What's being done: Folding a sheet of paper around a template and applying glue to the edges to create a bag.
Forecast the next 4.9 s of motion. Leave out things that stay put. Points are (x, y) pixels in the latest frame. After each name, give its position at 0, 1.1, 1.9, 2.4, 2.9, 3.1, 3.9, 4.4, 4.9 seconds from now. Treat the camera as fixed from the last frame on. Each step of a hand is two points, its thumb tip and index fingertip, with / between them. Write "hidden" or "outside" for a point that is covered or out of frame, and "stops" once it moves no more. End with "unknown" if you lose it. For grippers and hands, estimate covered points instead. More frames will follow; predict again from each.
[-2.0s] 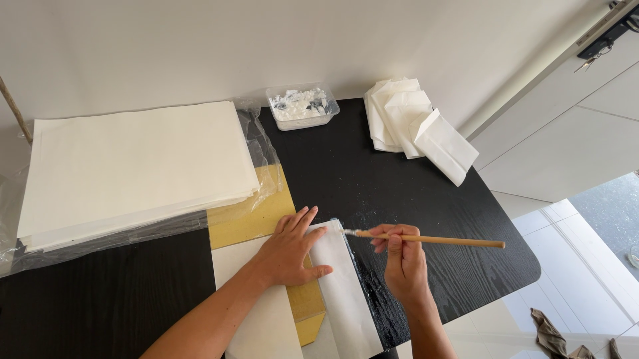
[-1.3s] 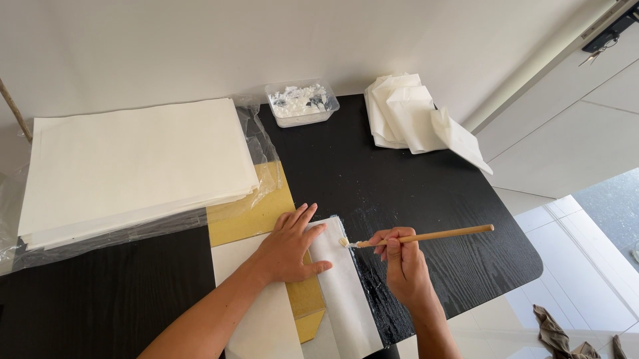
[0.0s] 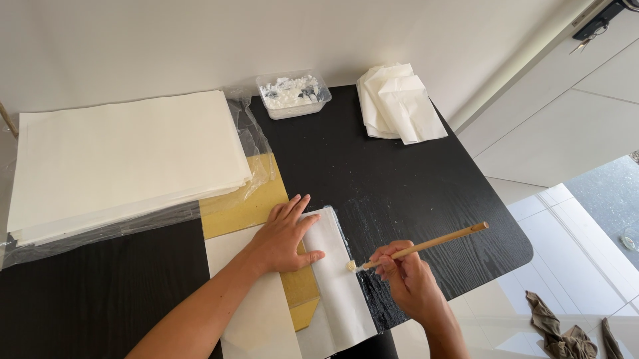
long wooden glue brush: (418, 247) (333, 82) (339, 86) (364, 96) (453, 226) (469, 278) (460, 302) (416, 237) (428, 266)
right hand: (385, 259)/(382, 260) (310, 85)/(309, 85) (315, 88)/(316, 88) (342, 91)/(346, 91) (420, 227)/(416, 233) (419, 269)/(416, 273) (409, 289)/(406, 289) (374, 225)/(371, 227) (383, 263)/(378, 261)

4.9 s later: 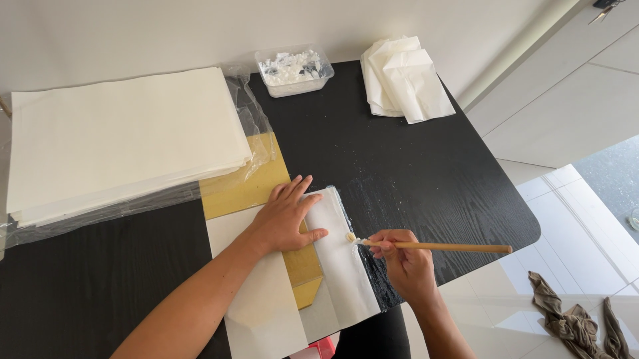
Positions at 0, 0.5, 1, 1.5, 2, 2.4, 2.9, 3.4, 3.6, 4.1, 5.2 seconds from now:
long wooden glue brush: (430, 245) (459, 272) (421, 237) (463, 292) (487, 302) (451, 293) (474, 318) (463, 274) (448, 272) (440, 278) (446, 285)
right hand: (384, 243)/(379, 241) (404, 264)/(397, 260) (378, 231)/(375, 234) (413, 288)/(404, 286) (411, 283)/(416, 280) (391, 278)/(395, 280) (412, 316)/(414, 317) (394, 267)/(391, 261) (378, 256)/(379, 252) (384, 287)/(387, 288) (398, 307)/(398, 314)

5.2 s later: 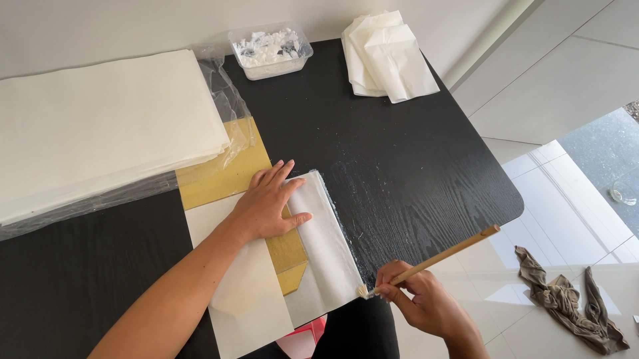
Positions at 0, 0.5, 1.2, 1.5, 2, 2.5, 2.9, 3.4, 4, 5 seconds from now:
long wooden glue brush: (429, 262) (437, 265) (483, 265) (449, 301) (483, 300) (447, 281) (454, 253) (402, 199) (370, 159) (396, 220)
right hand: (382, 287)/(383, 293) (375, 269)/(374, 272) (389, 260)/(393, 254) (367, 285)/(373, 277) (390, 300)/(396, 296) (373, 284)/(378, 282) (388, 282)/(392, 287) (350, 223)/(355, 224) (324, 176)/(330, 176) (346, 237)/(354, 237)

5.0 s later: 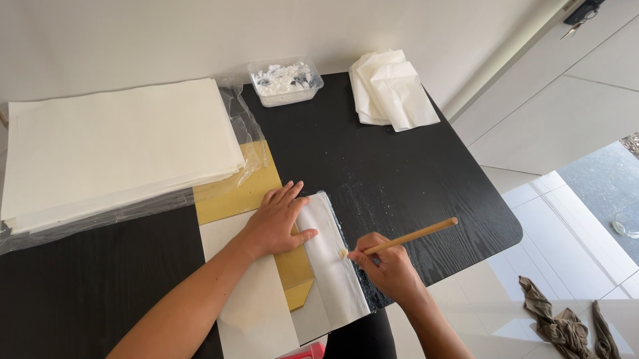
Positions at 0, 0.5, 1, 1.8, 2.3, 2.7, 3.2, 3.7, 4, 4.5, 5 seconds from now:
long wooden glue brush: (399, 240) (400, 278) (399, 234) (400, 229) (421, 272) (418, 282) (401, 218) (377, 186) (365, 162) (372, 190) (397, 229)
right hand: (351, 255)/(359, 255) (371, 314)/(383, 318) (358, 264)/(366, 272) (343, 226)/(348, 224) (362, 284)/(368, 284) (378, 316)/(384, 322) (358, 254)/(362, 254) (338, 216)/(344, 216) (328, 188)/(335, 190) (327, 196)/(334, 199) (351, 247)/(356, 251)

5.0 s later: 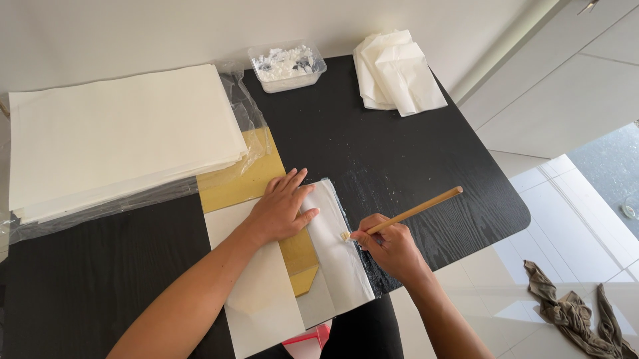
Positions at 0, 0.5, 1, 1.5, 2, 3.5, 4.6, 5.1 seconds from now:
long wooden glue brush: (402, 216) (423, 257) (423, 229) (390, 183) (375, 152) (409, 265) (418, 226) (456, 292)
right hand: (355, 235)/(360, 239) (376, 286)/(381, 291) (376, 265)/(388, 281) (349, 212)/(354, 214) (332, 172)/(338, 174) (378, 302)/(387, 306) (359, 234)/(363, 239) (393, 301)/(398, 310)

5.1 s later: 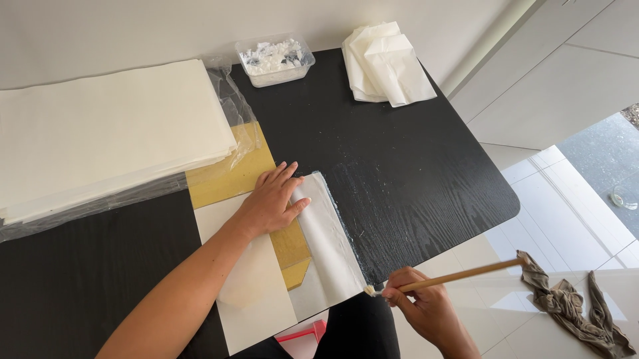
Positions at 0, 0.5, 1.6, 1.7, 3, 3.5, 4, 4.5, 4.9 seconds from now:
long wooden glue brush: (446, 278) (404, 216) (352, 121) (353, 123) (424, 262) (464, 208) (371, 48) (321, 52) (321, 64)
left hand: (307, 200)/(303, 181) (307, 199)/(303, 181) (308, 200)/(302, 181) (308, 200)/(303, 181) (307, 200)/(302, 181) (309, 196)/(304, 175) (309, 194)/(298, 170) (310, 189)/(296, 169) (311, 189)/(298, 179)
right hand: (385, 290)/(390, 298) (361, 249)/(369, 256) (318, 154)/(325, 156) (318, 151)/(324, 155) (380, 289)/(386, 295) (420, 199)/(399, 203) (357, 38)/(348, 50) (313, 46)/(309, 48) (318, 108)/(335, 94)

